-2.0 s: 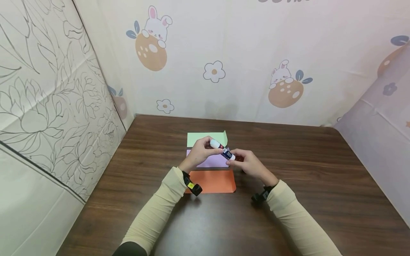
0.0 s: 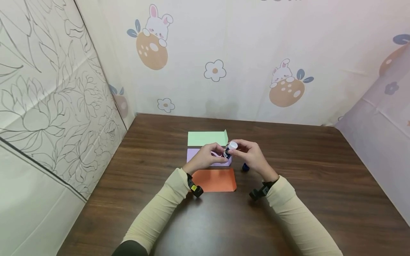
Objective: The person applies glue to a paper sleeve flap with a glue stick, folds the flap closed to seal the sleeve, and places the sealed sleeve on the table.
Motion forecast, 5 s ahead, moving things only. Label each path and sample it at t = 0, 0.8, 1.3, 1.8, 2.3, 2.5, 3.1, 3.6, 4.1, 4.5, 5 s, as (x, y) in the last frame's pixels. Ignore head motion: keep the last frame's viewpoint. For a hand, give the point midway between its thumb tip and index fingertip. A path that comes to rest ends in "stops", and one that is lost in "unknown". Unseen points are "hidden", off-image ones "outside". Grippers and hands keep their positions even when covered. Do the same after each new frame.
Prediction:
glue stick: (229, 150) (232, 152) (234, 155) (233, 157) (233, 159) (233, 160) (230, 164) (229, 167) (229, 173) (231, 170) (229, 167)
left hand: (233, 158) (227, 157) (223, 163) (222, 173) (223, 179) stops
right hand: (236, 148) (240, 148) (241, 151) (240, 153) (240, 154) (239, 155) (236, 161) (234, 167) (234, 173) (235, 168) (233, 166)

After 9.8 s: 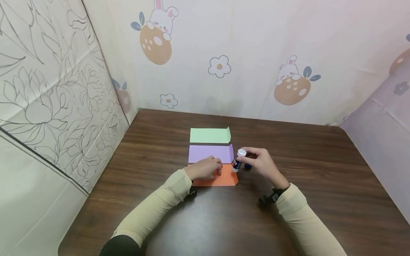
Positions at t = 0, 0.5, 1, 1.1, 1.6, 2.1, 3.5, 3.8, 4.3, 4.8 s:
glue stick: (238, 161) (241, 159) (243, 157) (244, 157) stops
left hand: (224, 177) (224, 176) (232, 171) (233, 170) (235, 173) (238, 172) (239, 173) (237, 174) stops
right hand: (245, 155) (247, 152) (250, 151) (251, 151) (254, 149) (255, 150) (255, 152) stops

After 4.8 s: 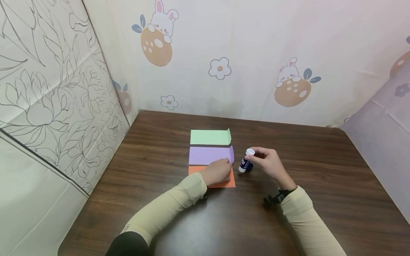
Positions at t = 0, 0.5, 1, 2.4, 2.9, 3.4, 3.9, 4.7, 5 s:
left hand: (235, 176) (235, 176) (235, 179) (236, 175) (236, 178) (237, 182) (236, 181) (229, 167) (226, 161)

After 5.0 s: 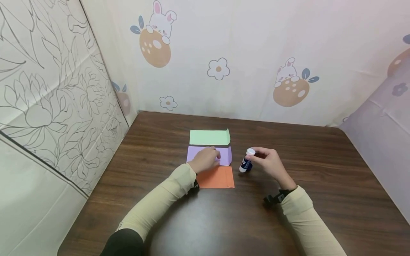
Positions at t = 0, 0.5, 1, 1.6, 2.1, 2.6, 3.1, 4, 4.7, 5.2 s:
glue stick: (247, 161) (246, 162) (246, 161) (246, 161) (245, 160) (244, 155) (235, 142) (228, 141) (228, 149) (230, 148)
right hand: (254, 154) (254, 154) (253, 155) (253, 154) (252, 153) (252, 149) (242, 138) (233, 139) (232, 149) (235, 148)

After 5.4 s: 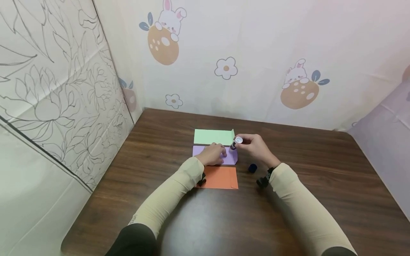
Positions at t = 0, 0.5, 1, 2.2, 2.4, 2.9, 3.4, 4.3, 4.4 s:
glue stick: (236, 143) (233, 145) (235, 156) (234, 153) (235, 156) (233, 143) (234, 154) (242, 149) (243, 149)
right hand: (242, 142) (238, 145) (240, 155) (239, 153) (240, 153) (238, 142) (239, 153) (247, 148) (249, 147)

